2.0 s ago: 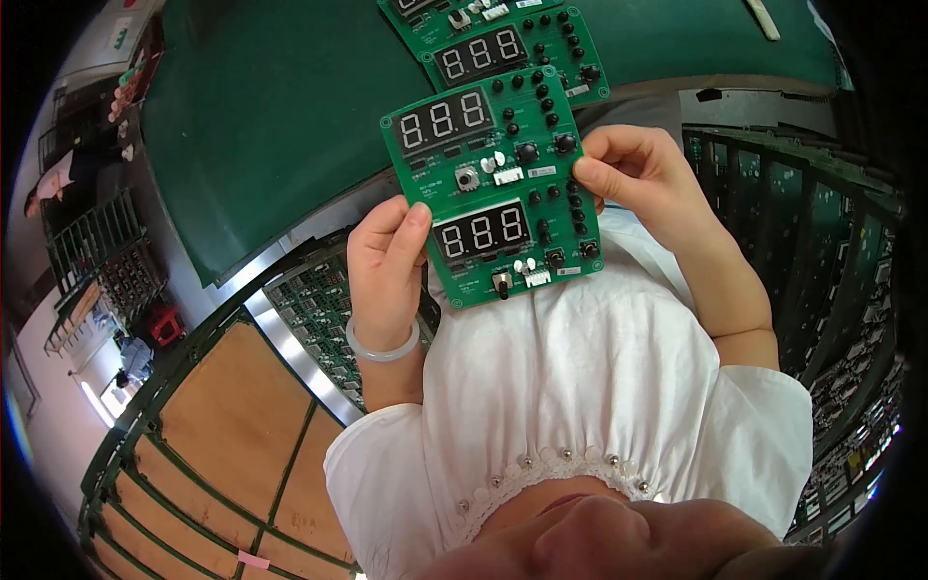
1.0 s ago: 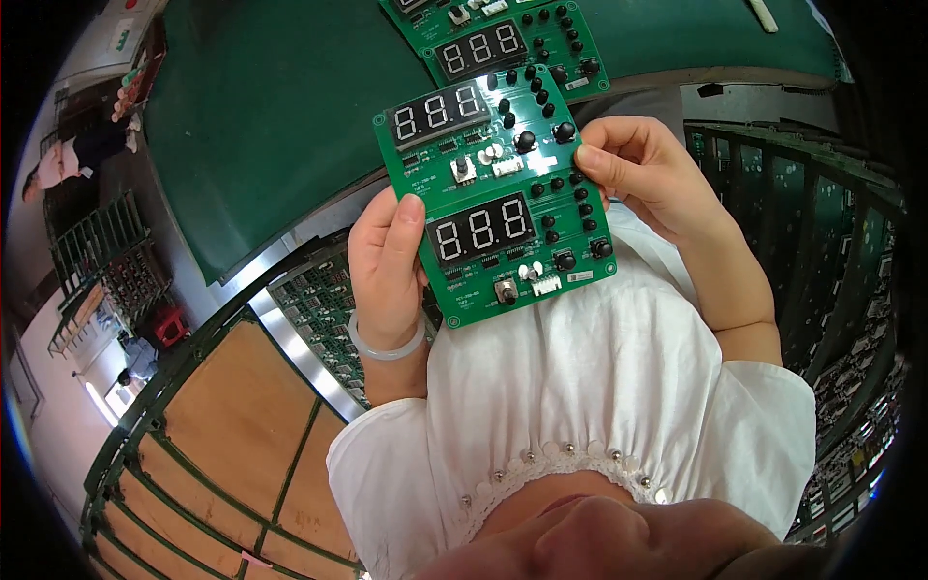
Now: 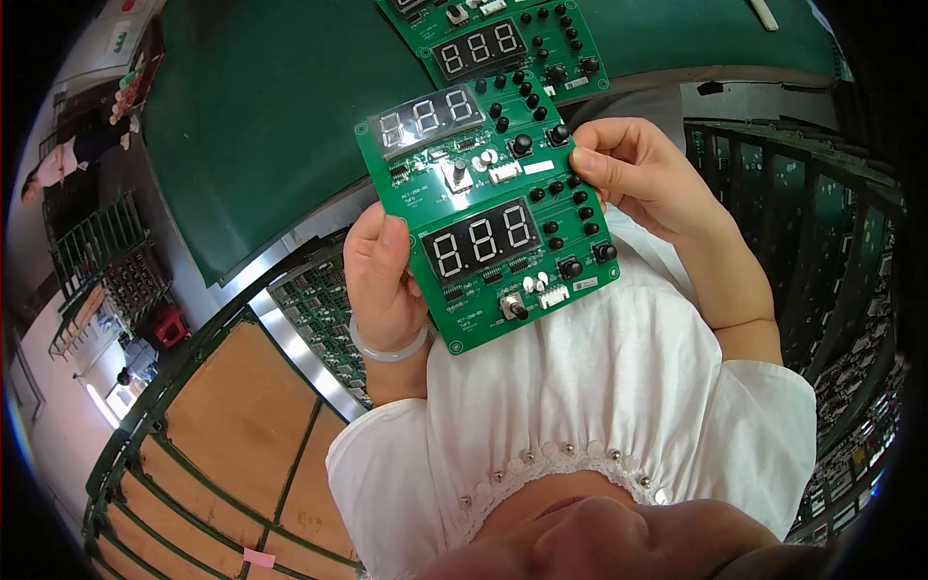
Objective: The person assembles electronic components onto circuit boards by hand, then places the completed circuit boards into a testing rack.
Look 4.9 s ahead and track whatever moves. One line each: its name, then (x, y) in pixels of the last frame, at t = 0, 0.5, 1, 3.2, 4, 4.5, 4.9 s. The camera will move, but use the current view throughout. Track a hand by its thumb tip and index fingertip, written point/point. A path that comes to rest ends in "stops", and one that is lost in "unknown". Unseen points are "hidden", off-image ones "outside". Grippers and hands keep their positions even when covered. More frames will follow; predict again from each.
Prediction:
green double circuit board panel with digit displays: (487, 204) (489, 193) (491, 194) (480, 211) (444, 209) (441, 209) (455, 212)
left hand: (385, 214)/(432, 200) (391, 200)/(434, 187) (396, 197)/(439, 181) unknown
right hand: (580, 161)/(579, 182) (582, 158)/(584, 178) (585, 158)/(585, 173) (565, 161)/(574, 191) (496, 203)/(514, 192) (494, 173)/(547, 184) (489, 188)/(560, 183)

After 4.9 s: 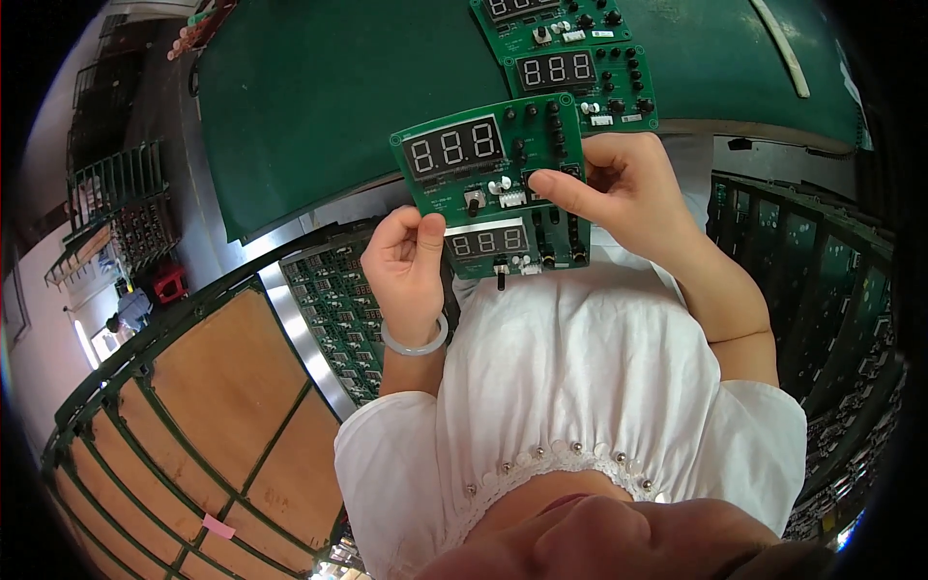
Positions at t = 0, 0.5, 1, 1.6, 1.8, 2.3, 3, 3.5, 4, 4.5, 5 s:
green double circuit board panel with digit displays: (499, 212) (485, 186) (471, 197) (422, 291) (430, 292) (428, 291) (431, 292) (430, 292) (428, 287) (425, 287) (388, 256)
left hand: (435, 217)/(436, 220) (412, 201)/(419, 205) (407, 198)/(413, 197) (453, 238)/(489, 275) (453, 246)/(491, 282) (491, 264)/(495, 285) (483, 260)/(497, 292) (490, 269)/(495, 292) (492, 266)/(493, 288) (487, 269)/(490, 286) (458, 215)/(451, 228)
right hand: (536, 195)/(597, 204) (535, 266)/(533, 228) (536, 265)/(544, 243) (575, 212)/(572, 241) (586, 199)/(587, 231) (581, 176)/(586, 172) stops

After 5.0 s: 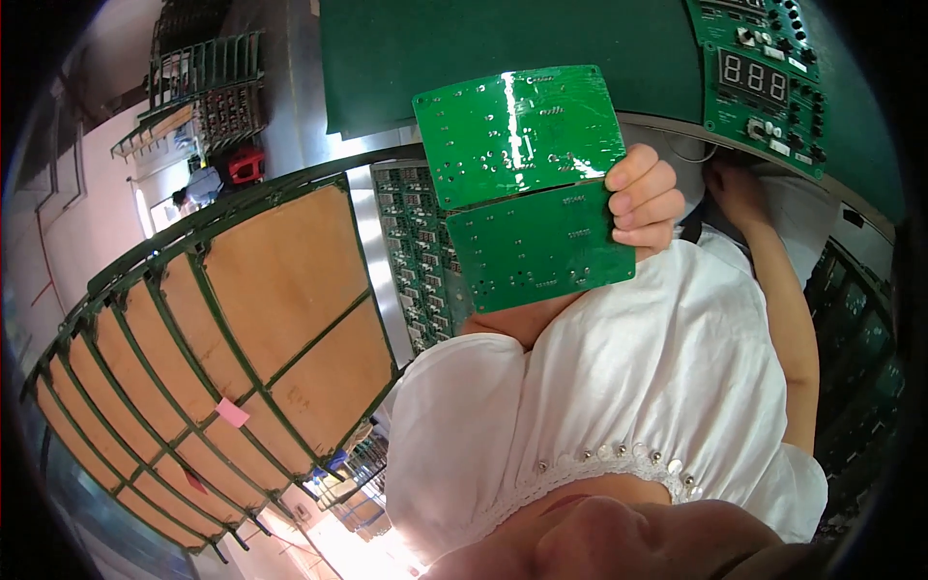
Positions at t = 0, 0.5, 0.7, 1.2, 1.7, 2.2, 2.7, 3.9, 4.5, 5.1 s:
green double circuit board panel with digit displays: (526, 194) (513, 187) (509, 184) (496, 183) (466, 193) (480, 258) (482, 286) stops
left hand: (617, 178)/(603, 188) (606, 169)/(586, 179) (600, 165)/(582, 178) (584, 155)/(563, 174) (487, 164)/(491, 172) (487, 284)/(489, 284) (496, 306)/(502, 302) (495, 285)/(495, 283) (484, 290)/(474, 291) (480, 295)/(477, 294)
right hand: (709, 176)/(711, 171) (710, 176)/(712, 174) (710, 176)/(712, 172) (708, 175)/(711, 171) (811, 176)/(789, 153) (870, 140)/(855, 117) (669, 183)/(676, 184) (629, 217)/(632, 220) (624, 208)/(629, 210) (644, 185)/(646, 185)

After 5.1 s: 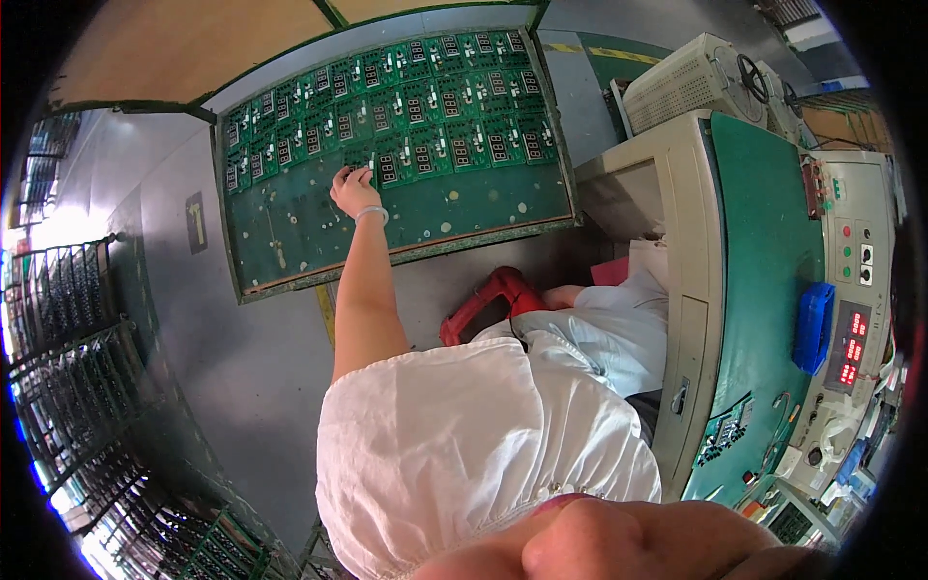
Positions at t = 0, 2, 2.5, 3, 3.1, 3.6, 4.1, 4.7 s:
green double circuit board panel with digit displays: (726, 428) (726, 428) (724, 434) (725, 434) (727, 435) (718, 449) (703, 452) (698, 454)
left hand: (369, 174)/(369, 170) (707, 359)/(719, 353) (676, 434)/(727, 411) unknown
right hand: (545, 313)/(541, 312) (629, 470)/(624, 465) (703, 459)/(710, 449) (721, 455)/(720, 442) (722, 455)/(721, 442) (706, 467)/(709, 454) (686, 468)/(690, 454) (680, 464)/(684, 450)

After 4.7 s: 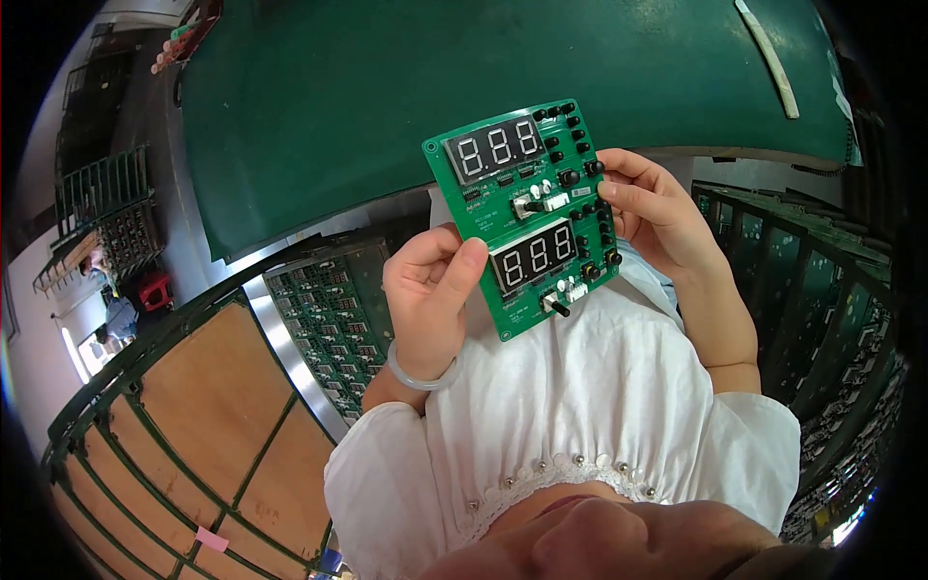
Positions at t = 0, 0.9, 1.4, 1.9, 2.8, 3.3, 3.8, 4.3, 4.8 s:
green double circuit board panel with digit displays: (535, 222) (532, 211) (533, 211) (535, 209) stops
left hand: (457, 250)/(479, 251) (476, 235)/(481, 229) (465, 236)/(477, 221) (463, 229)/(479, 222) (466, 220)/(479, 218) (468, 211)/(480, 211) (470, 209)/(479, 216) (465, 207)/(474, 215) (470, 205)/(473, 197)

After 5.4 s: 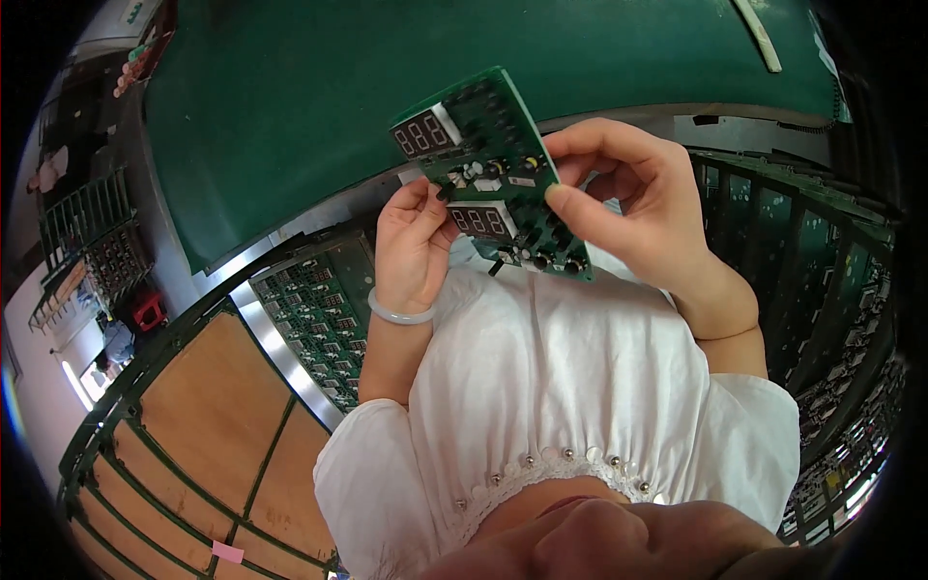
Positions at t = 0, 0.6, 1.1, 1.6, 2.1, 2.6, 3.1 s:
green double circuit board panel with digit displays: (492, 196) (451, 241) (400, 310) hidden hidden hidden (418, 304)
left hand: (439, 191)/(443, 175) (451, 167)/(465, 179) (442, 233)/(458, 248) unknown
right hand: (558, 197)/(538, 150) (505, 238)/(463, 180) (544, 190)/(521, 174) (543, 195)/(530, 193) (472, 254)/(448, 231) (457, 254)/(432, 238) (586, 50)/(600, 3)

